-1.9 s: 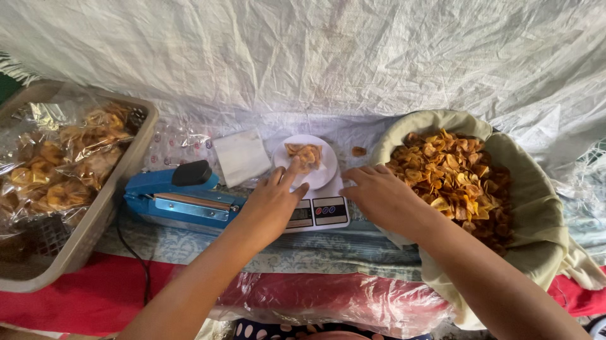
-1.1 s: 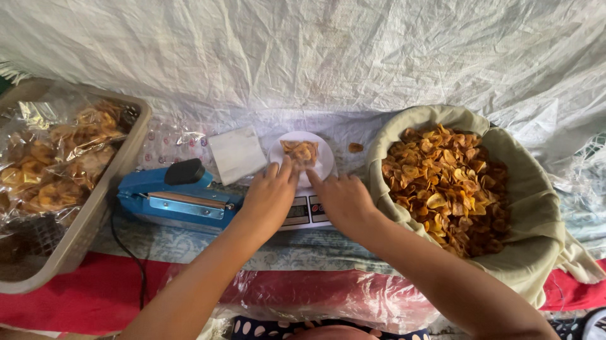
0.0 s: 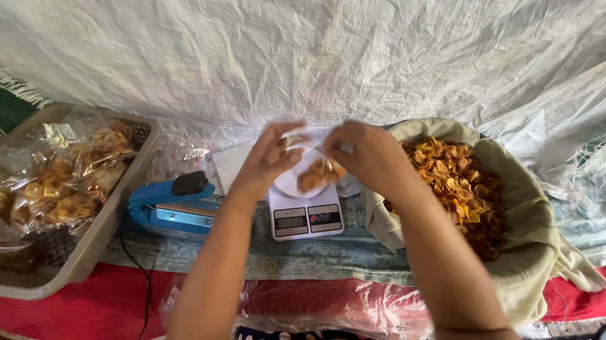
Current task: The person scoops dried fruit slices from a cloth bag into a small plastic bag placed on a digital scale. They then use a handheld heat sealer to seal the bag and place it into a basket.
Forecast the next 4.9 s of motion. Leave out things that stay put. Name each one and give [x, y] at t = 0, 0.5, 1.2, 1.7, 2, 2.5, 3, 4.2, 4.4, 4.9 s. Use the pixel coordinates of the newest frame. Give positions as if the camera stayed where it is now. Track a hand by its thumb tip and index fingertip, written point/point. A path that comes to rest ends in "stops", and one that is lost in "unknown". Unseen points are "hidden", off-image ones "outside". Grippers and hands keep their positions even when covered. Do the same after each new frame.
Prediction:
small clear bag of dried fruit slices: [319, 170] [296, 146] [292, 147] [292, 153] [291, 153] [293, 163] [293, 167] [302, 161] [295, 159] [287, 160]
left hand: [299, 157]/[297, 128] [299, 153]/[303, 141] [272, 145]/[289, 135] [268, 143]/[284, 139] [264, 143]/[282, 135] [280, 149]/[284, 149] [279, 147]/[279, 141] [289, 150]/[292, 154] [282, 146]/[284, 150] [266, 145]/[270, 148]
right hand: [331, 151]/[329, 147] [306, 137]/[317, 111] [309, 140]/[307, 131] [313, 141]/[309, 143] [311, 140]/[305, 142] [302, 152]/[298, 151] [302, 154]/[298, 156] [324, 138]/[317, 142] [318, 145]/[308, 142] [328, 136]/[314, 137]

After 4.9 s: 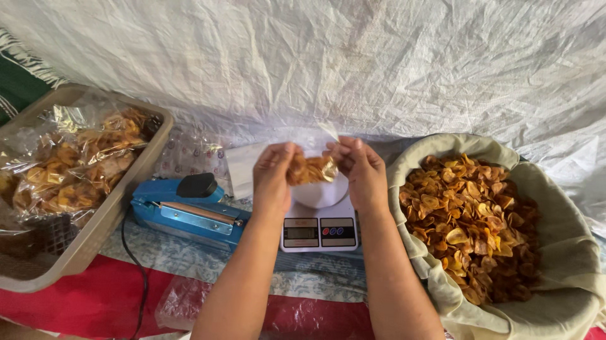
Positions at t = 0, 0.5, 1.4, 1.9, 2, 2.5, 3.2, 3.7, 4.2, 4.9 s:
small clear bag of dried fruit slices: [311, 165] [294, 153] [320, 168] [315, 169] [315, 169] [315, 172] [315, 175] [314, 160] [203, 208] [184, 209]
left hand: [290, 147]/[293, 151] [264, 143]/[267, 144] [299, 149]/[301, 151] [296, 148]/[299, 149] [297, 147]/[300, 149] [300, 150]/[303, 150] [294, 147]/[296, 149] [273, 146]/[268, 138] [184, 237]/[184, 221] [180, 225]/[173, 211]
right hand: [358, 144]/[342, 142] [327, 159]/[324, 158] [348, 147]/[340, 147] [344, 154]/[336, 147] [338, 151]/[329, 148] [337, 152]/[329, 146] [340, 154]/[331, 150] [326, 137]/[318, 137] [208, 208]/[199, 197] [205, 237]/[181, 224]

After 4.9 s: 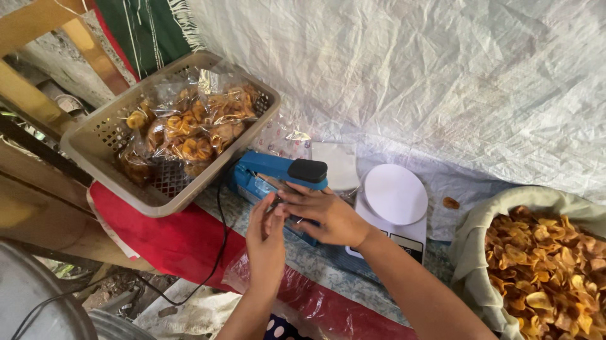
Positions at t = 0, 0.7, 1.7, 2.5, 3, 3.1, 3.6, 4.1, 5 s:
left hand: [280, 210]/[274, 195] [289, 212]/[271, 194] [288, 215]/[256, 186] [296, 217]/[257, 186] stops
right hand: [298, 229]/[283, 209] [300, 210]/[285, 183] [280, 204]/[265, 179] [333, 168]/[316, 147] [316, 208]/[315, 184] [316, 210]/[313, 185] [318, 212]/[312, 189] stops

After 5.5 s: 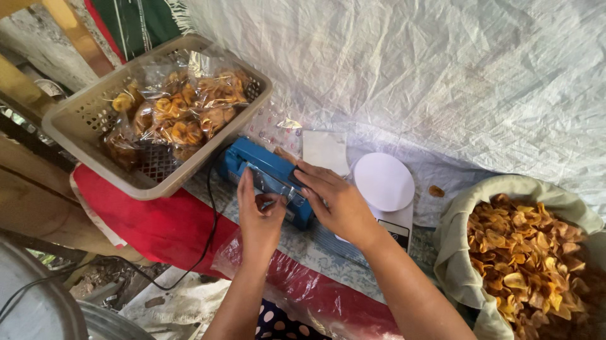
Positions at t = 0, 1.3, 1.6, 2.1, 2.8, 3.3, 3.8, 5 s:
left hand: [283, 202]/[247, 168] [279, 195]/[266, 178] [280, 195]/[265, 177] [280, 195]/[264, 177] [281, 192]/[261, 174] [280, 192]/[252, 169] [280, 194]/[259, 170] [281, 194]/[256, 172]
right hand: [304, 192]/[296, 171] [306, 197]/[297, 178] [306, 197]/[297, 177] [305, 197]/[297, 177] [294, 176]/[284, 158] [296, 190]/[286, 169] [296, 178]/[286, 159] [293, 189]/[285, 167]

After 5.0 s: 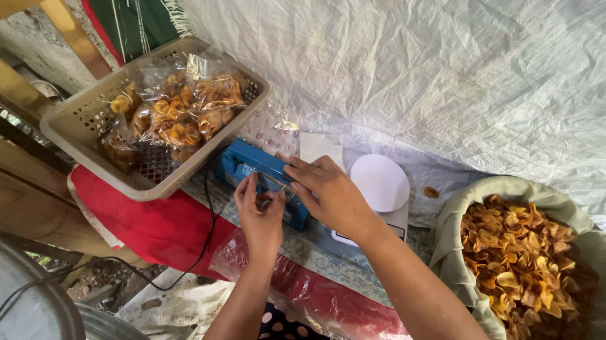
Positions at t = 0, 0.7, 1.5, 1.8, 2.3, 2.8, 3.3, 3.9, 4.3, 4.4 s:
small clear bag of dried fruit slices: [274, 178] [274, 176] [279, 175] [279, 175] [279, 176] [280, 175] [281, 174] [315, 188] [414, 188] [416, 182]
blue heat sealer with black handle pad: [265, 179] [265, 180] [269, 179] [268, 178] [268, 179] [269, 178] [270, 180] [296, 182] stops
left hand: [282, 193]/[257, 172] [259, 190]/[250, 183] [272, 184]/[281, 195] [280, 191]/[285, 196] [280, 195]/[286, 199] [280, 188]/[286, 195] [281, 187]/[286, 196] [317, 183]/[321, 190] [425, 156]/[414, 151] [421, 153]/[410, 136]
right hand: [295, 189]/[287, 167] [302, 194]/[293, 174] [306, 196]/[294, 174] [305, 195]/[294, 174] [306, 195]/[295, 174] [306, 195]/[295, 174] [308, 193]/[296, 173] [339, 195]/[344, 151] [406, 191]/[400, 181] [415, 186]/[410, 176]

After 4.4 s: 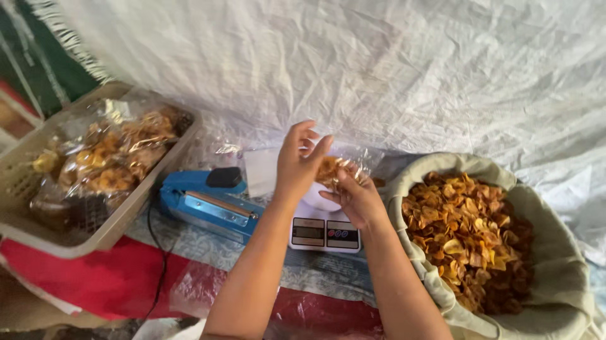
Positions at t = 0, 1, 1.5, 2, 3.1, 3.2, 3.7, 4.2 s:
small clear bag of dried fruit slices: [341, 170] [333, 178] [337, 181] [338, 180] [356, 189] [372, 195] [50, 147] [43, 206]
left hand: [330, 143]/[320, 130] [319, 158]/[327, 161] [333, 169]/[335, 165] [332, 170]/[335, 165] [354, 174]/[358, 174] [370, 182]/[369, 181] outside [274, 180]/[271, 161]
right hand: [341, 173]/[335, 165] [348, 169]/[334, 166] [344, 174]/[338, 169] [343, 175]/[338, 169] [379, 178]/[370, 176] [400, 182]/[391, 183] [398, 176]/[385, 168] [411, 184]/[411, 163]

